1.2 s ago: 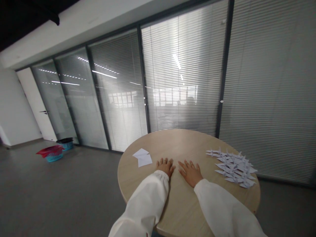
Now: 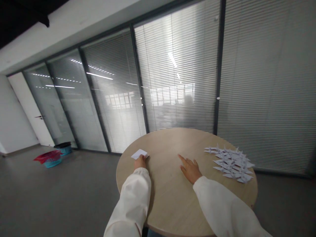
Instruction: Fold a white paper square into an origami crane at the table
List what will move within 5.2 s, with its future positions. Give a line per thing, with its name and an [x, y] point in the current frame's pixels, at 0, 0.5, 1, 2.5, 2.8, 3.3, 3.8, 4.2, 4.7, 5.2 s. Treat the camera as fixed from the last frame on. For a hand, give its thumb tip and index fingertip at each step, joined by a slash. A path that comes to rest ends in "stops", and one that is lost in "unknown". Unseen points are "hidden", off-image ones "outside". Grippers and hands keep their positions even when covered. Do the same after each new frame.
white paper square with printed text: [146, 159] [147, 159] [147, 160] [176, 164] [175, 165] [178, 162] [181, 162] [182, 163] [182, 164] [183, 165]
left hand: [145, 156]/[145, 158] [145, 157]/[145, 160] [145, 155]/[144, 160] [170, 153]/[170, 160] [169, 154]/[169, 160] [179, 162]/[180, 163] [179, 161]/[182, 163] [186, 170]/[183, 166] [184, 166]/[182, 168] [184, 166]/[182, 168]
right hand: [182, 166]/[179, 155] [183, 167]/[180, 155] [183, 167]/[180, 155] [180, 170]/[176, 169] [179, 173]/[176, 172] [181, 168]/[181, 166] [185, 161]/[186, 161] [185, 161]/[188, 158] [185, 161]/[184, 159] [185, 161]/[184, 160]

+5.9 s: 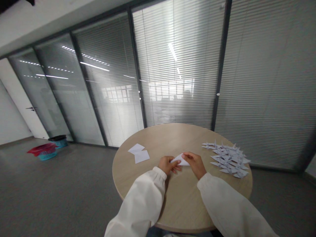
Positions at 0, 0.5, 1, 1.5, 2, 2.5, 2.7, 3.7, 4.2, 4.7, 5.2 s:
white paper square with printed text: [180, 160] [181, 160] [181, 162] [179, 160] [177, 161] [174, 162] [174, 162] [176, 158] [178, 154] [180, 155] [176, 158]
left hand: [182, 161]/[180, 165] [182, 161]/[180, 165] [182, 162]/[180, 166] [176, 154]/[174, 157] [170, 149]/[171, 157] [170, 149]/[171, 151] [169, 148]/[171, 153] [178, 158]/[179, 163] [180, 161]/[180, 164] [178, 165]/[181, 154] [175, 154]/[176, 155]
right hand: [183, 155]/[181, 155] [183, 155]/[182, 156] [182, 156]/[181, 156] [183, 155]/[182, 155] [182, 157]/[180, 157] [179, 161]/[179, 161] [179, 161]/[179, 161] [183, 156]/[182, 156] [183, 154]/[184, 155] [186, 154]/[187, 151] [182, 156]/[180, 154]

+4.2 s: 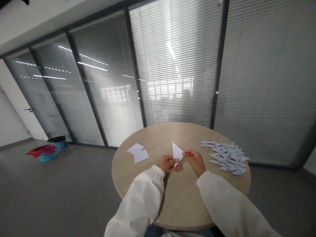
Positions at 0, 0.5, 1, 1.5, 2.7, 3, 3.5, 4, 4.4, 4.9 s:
white paper square with printed text: [177, 153] [179, 154] [175, 157] [177, 159] [178, 162] [178, 161] [177, 161] [176, 162] [173, 163] [175, 158]
left hand: [179, 160]/[179, 162] [177, 163]/[180, 153] [175, 153]/[176, 154] [178, 157]/[177, 155] [177, 156]/[176, 152] [175, 152]/[174, 154] [171, 150]/[172, 157] [174, 153]/[172, 156] [172, 152]/[171, 157] [173, 153]/[174, 157]
right hand: [182, 153]/[183, 153] [185, 153]/[186, 150] [181, 155]/[179, 153] [181, 155]/[181, 155] [181, 156]/[179, 158] [181, 156]/[179, 157] [180, 156]/[179, 158] [180, 158]/[178, 160] stops

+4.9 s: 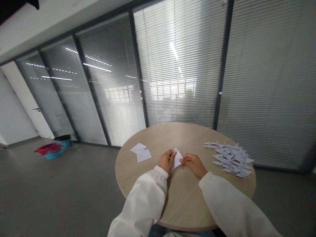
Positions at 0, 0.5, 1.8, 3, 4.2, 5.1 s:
white paper square with printed text: [177, 158] [178, 157] [181, 152] [174, 164] [181, 151] [182, 153]
left hand: [176, 153]/[176, 157] [176, 153]/[178, 153] [176, 154]/[176, 158] [172, 151]/[173, 155] [180, 161]/[176, 148] [180, 159]/[177, 148]
right hand: [181, 160]/[181, 162] [182, 159]/[180, 160] [185, 154]/[183, 156] [180, 163]/[180, 165] [186, 153]/[185, 155] [184, 155]/[186, 160]

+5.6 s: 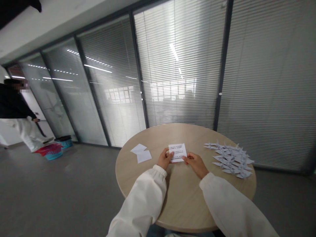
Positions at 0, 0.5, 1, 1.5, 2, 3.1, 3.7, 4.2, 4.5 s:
white paper square with printed text: [178, 153] [177, 157] [178, 156] [179, 156] [179, 158] [181, 161] [181, 162] [183, 164] [183, 164]
left hand: [175, 152]/[174, 150] [178, 156]/[178, 156] [177, 157]/[177, 154] [179, 158]/[179, 155] [184, 165]/[183, 160] [185, 165]/[183, 167] stops
right hand: [184, 157]/[185, 161] [187, 157]/[181, 152] [181, 163]/[179, 160] [182, 159]/[183, 161] [183, 159]/[184, 160] [182, 160]/[184, 163] [182, 160]/[185, 165] [182, 160]/[182, 163] [182, 160]/[182, 163]

